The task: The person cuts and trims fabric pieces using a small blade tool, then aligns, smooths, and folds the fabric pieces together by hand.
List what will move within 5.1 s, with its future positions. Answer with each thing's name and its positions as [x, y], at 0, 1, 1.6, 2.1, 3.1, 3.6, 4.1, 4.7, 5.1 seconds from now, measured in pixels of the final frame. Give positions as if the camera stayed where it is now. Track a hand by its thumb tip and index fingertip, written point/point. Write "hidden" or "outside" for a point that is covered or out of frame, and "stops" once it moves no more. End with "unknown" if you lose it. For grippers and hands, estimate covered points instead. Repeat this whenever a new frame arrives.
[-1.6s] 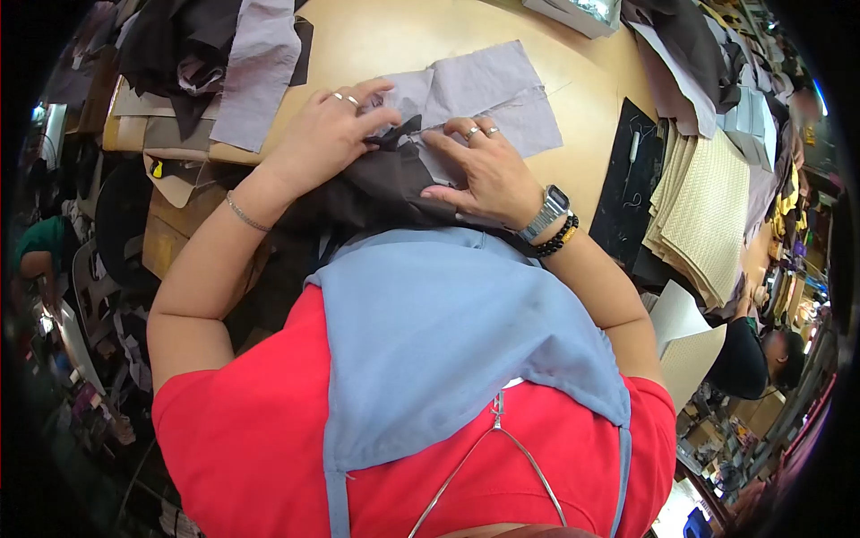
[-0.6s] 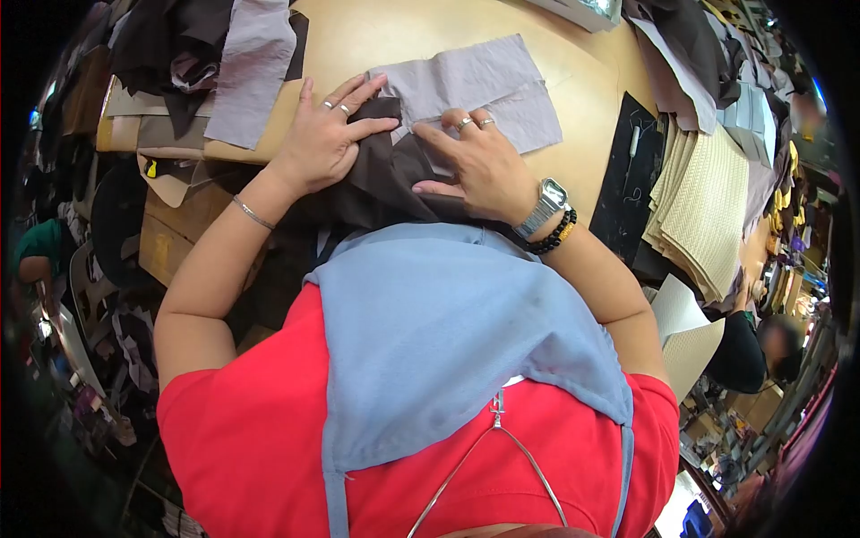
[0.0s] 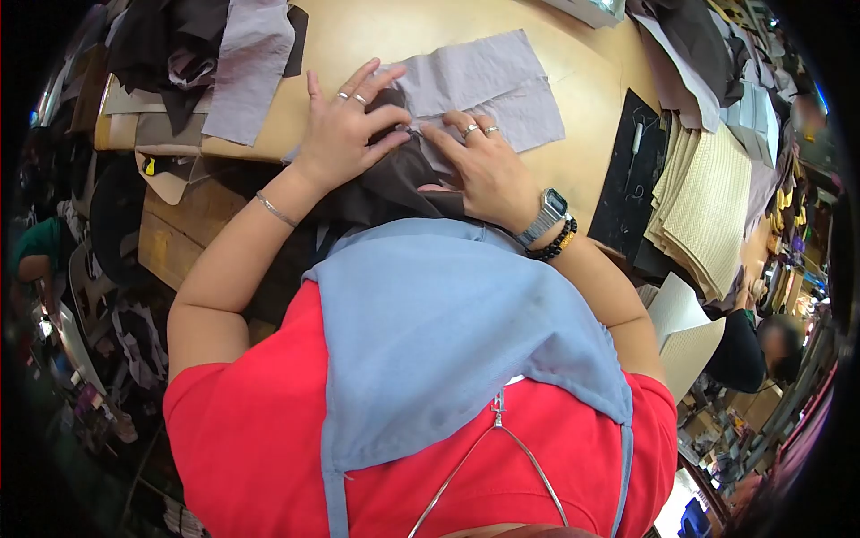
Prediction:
brown and lavender fabric piece: [422, 134] [423, 133] [420, 138] [417, 139] [419, 143] [423, 144] [430, 142] [442, 140] [444, 135]
left hand: [405, 134]/[398, 119] [413, 131]/[407, 126] [415, 151]/[420, 98] [414, 152]/[414, 117] [406, 154]/[411, 121] [402, 153]/[412, 120] [403, 152]/[426, 125] [438, 167]/[448, 118] [445, 165]/[450, 104]
right hand: [425, 187]/[427, 126] [428, 182]/[438, 135] [429, 139]/[427, 129] [431, 135]/[434, 122] [438, 142]/[427, 130] [447, 155]/[424, 137] [449, 155]/[442, 130] [466, 143]/[469, 114] [462, 142]/[474, 104]

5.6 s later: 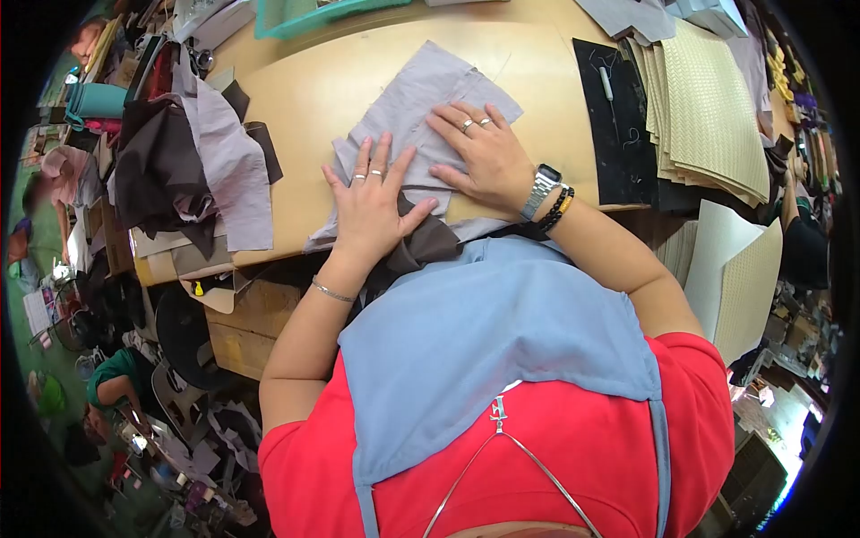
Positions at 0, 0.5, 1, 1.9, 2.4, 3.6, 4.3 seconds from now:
brown and lavender fabric piece: [419, 168] [423, 169] [417, 173] [426, 170] [386, 76] [424, 107] [631, 53]
left hand: [431, 203]/[409, 147] [431, 201]/[407, 146] [418, 201]/[397, 165] [379, 161]/[372, 164] outside [397, 95]/[431, 86] [468, 181]/[462, 143]
right hand: [437, 168]/[434, 119] [459, 128]/[468, 73] [461, 125]/[464, 85] [514, 129]/[506, 78] [531, 75]/[527, 42] [504, 121]/[495, 83] [689, 60]/[713, 37]

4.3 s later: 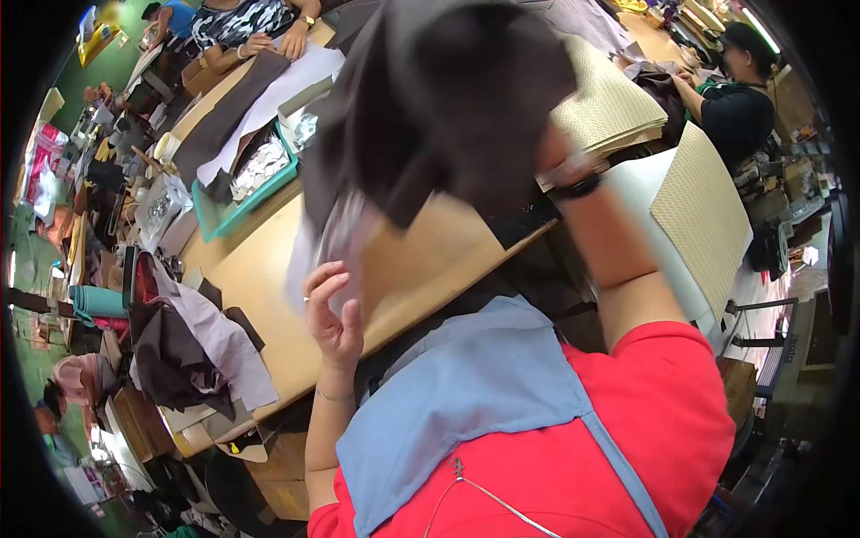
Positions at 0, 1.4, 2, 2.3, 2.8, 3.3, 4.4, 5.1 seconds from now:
brown and lavender fabric piece: [443, 121] [635, 116] stops
brown and lavender fabric piece: [195, 343] [237, 315] [300, 282] [302, 264] [325, 258] [345, 250] [368, 270] [354, 244]
second brown and lavender fabric bundle: hidden hidden [186, 377] [186, 377] [188, 391] [179, 355] [189, 342] [189, 342]
left hand: [356, 298]/[344, 275] [361, 291]/[355, 283] [261, 310]/[256, 298] [245, 307]/[225, 298] [192, 351]/[180, 319] [180, 290]/[155, 284] [338, 247]/[351, 224] [294, 181]/[307, 180]
right hand: [464, 98]/[463, 62] [380, 246]/[379, 244] [402, 226]/[391, 227] [408, 196]/[397, 198] [441, 177]/[431, 179] [447, 205]/[446, 184] [453, 190]/[398, 200] [425, 272]/[390, 208]

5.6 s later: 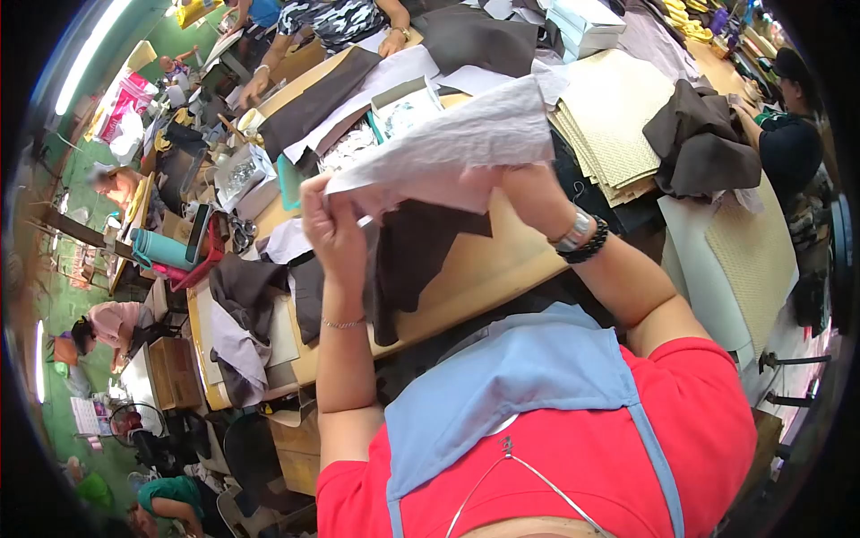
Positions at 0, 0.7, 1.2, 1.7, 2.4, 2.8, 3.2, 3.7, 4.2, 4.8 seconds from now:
brown and lavender fabric piece: [423, 195] [271, 368] [435, 278] [447, 273] [440, 285] [440, 291] stops
gray-handled blade tool: [539, 161] [539, 161] [539, 161] [539, 161] [535, 162] [479, 221] stops
left hand: [337, 185]/[342, 184] [160, 335]/[154, 322] [414, 223]/[409, 227] [460, 255]/[433, 226] [470, 270]/[435, 226] unknown
right hand: [475, 166]/[461, 147] [272, 295]/[277, 329] [478, 225]/[477, 187] [484, 275]/[481, 263] [519, 183]/[520, 177] [459, 237]/[459, 232] stops

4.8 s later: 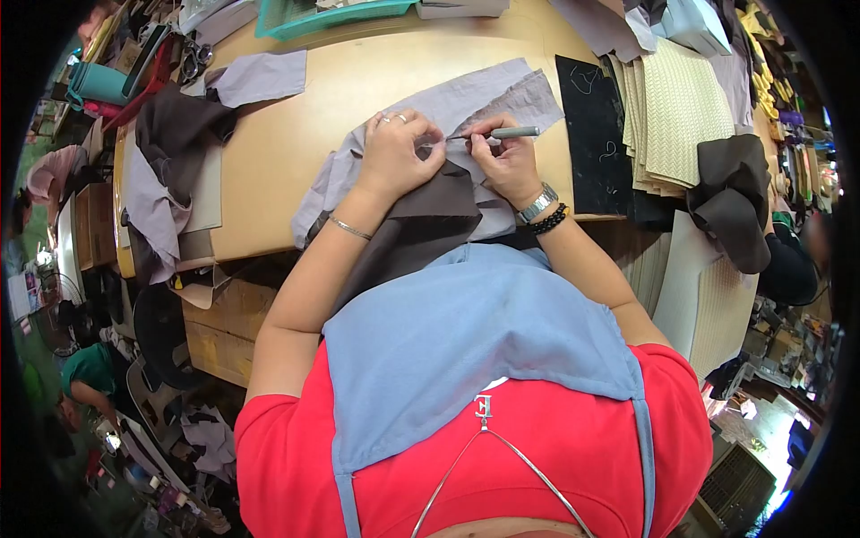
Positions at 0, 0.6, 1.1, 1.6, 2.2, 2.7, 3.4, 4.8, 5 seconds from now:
gray-handled blade tool: [504, 133] [502, 133] [499, 134] [492, 136] [493, 138] [495, 139] [492, 142] [503, 110] [547, 89]
right hand: [470, 138]/[472, 134] [469, 138]/[473, 134] [469, 140]/[473, 138] [464, 141]/[466, 134] [465, 142]/[468, 134] [465, 142]/[467, 135] [463, 147]/[465, 140] [484, 116]/[490, 113] [526, 95]/[532, 93]

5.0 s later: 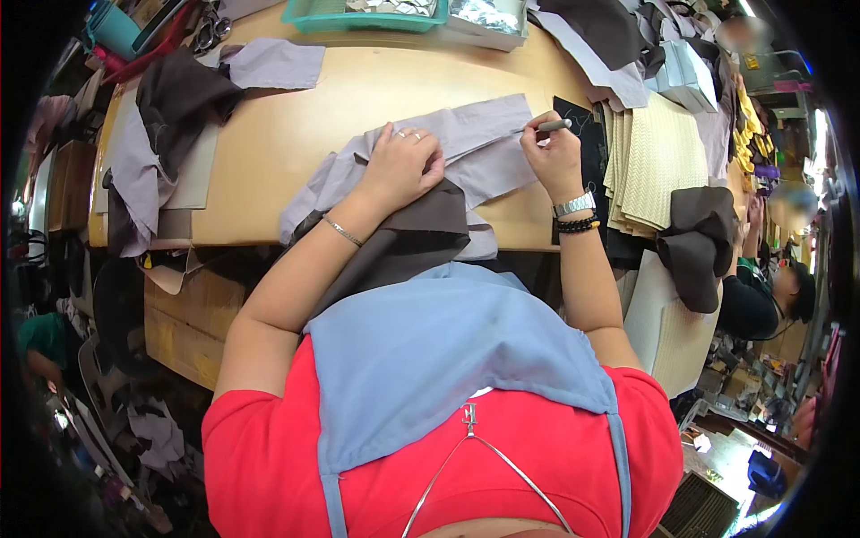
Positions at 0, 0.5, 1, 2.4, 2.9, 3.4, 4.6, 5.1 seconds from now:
brown and lavender fabric piece: [414, 198] [420, 188] [422, 189] [416, 184] [425, 175] [426, 178] [422, 185] [422, 184]
gray-handled blade tool: [547, 126] [561, 130] [544, 131] [578, 129] stops
left hand: [437, 163]/[429, 156] [439, 162]/[430, 158] [439, 162]/[430, 158] [425, 150]/[419, 144] [466, 138]/[467, 101] [466, 178]/[474, 115] [475, 183]/[481, 132] [492, 177]/[497, 127]
right hand: [525, 129]/[531, 128] [535, 131]/[539, 130] [517, 136]/[521, 136] [580, 140]/[587, 134] [501, 157]/[506, 151] [500, 153]/[498, 137] [497, 146]/[510, 133] [503, 141]/[519, 123]

